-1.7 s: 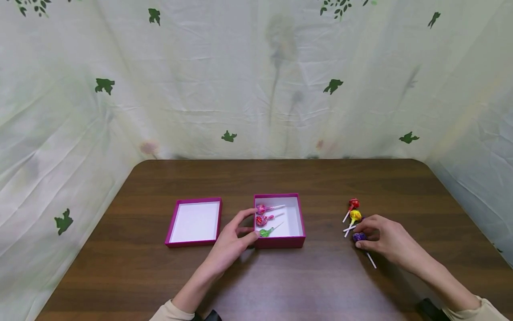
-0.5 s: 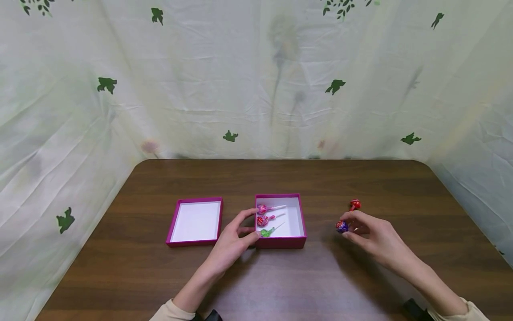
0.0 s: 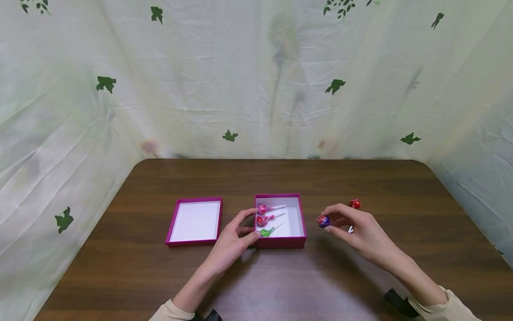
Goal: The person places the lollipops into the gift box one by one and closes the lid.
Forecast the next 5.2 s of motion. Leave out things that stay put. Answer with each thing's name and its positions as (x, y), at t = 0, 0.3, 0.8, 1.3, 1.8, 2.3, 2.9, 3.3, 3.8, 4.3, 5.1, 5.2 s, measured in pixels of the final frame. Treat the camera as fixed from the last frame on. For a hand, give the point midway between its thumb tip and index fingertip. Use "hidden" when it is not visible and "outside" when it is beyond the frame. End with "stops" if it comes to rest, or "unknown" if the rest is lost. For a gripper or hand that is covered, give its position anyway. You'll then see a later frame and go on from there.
purple lollipop: (323, 221) (311, 217) (290, 215) (273, 219) (270, 231) (267, 234) stops
right hand: (316, 224) (304, 220) (284, 217) (267, 221) (266, 231) (263, 233) (263, 235) (262, 231) (269, 221) (298, 211) (333, 199) (335, 199)

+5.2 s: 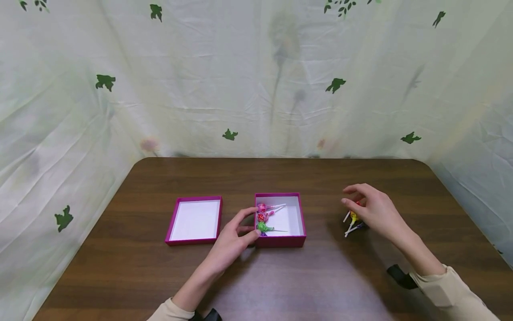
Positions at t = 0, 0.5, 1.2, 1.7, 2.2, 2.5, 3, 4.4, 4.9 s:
red lollipop: (357, 203) (354, 203) (351, 203) (347, 199) (345, 190) (340, 189) (328, 190) (275, 207) (271, 210)
right hand: (335, 198) (343, 200) (339, 203) (337, 200) (336, 192) (332, 191) (319, 192) (269, 207) (266, 210)

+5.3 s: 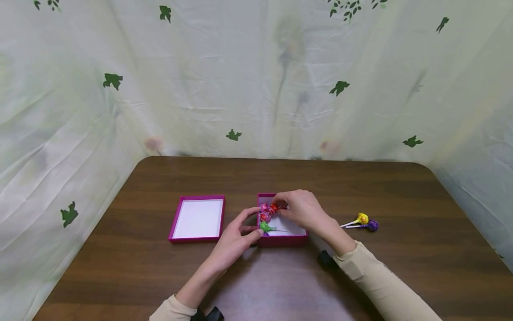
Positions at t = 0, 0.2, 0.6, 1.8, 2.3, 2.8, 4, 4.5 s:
right hand: (268, 209) (268, 209) (268, 211) (267, 207) (286, 203) (321, 204) (356, 218) (358, 222)

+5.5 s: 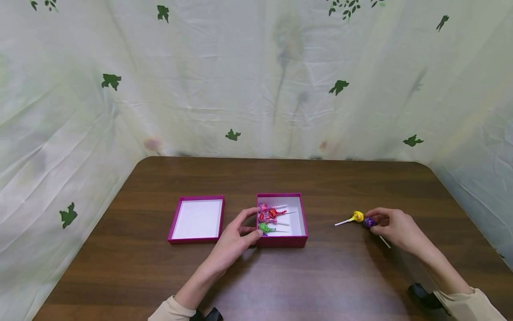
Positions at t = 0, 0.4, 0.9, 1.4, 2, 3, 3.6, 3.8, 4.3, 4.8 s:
purple lollipop: (370, 223) (371, 217) (363, 213) (347, 208) (323, 203) (281, 213) (279, 219) (276, 221) stops
right hand: (360, 224) (362, 219) (355, 213) (339, 209) (315, 204) (273, 214) (272, 220) stops

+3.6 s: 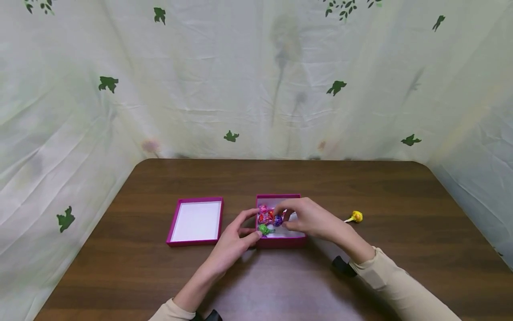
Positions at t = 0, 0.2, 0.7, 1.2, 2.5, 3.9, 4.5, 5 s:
yellow lollipop: (357, 217) (357, 217) (357, 217) (357, 217) hidden (351, 214) (350, 217) (345, 214)
right hand: (271, 221) (270, 223) (269, 224) (270, 224) (315, 211) (340, 213) (340, 219) (335, 215)

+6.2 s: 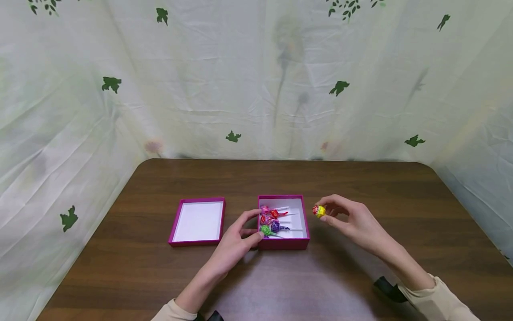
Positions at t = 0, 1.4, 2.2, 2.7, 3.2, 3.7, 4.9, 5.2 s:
yellow lollipop: (319, 211) (281, 221) (278, 232) stops
left hand: (256, 221) (256, 221) (256, 222) (256, 221) (256, 222) (244, 214) (160, 225) (163, 227)
right hand: (311, 214) (275, 224) (272, 234) (272, 233) (270, 226) (260, 226) (209, 233) (206, 235)

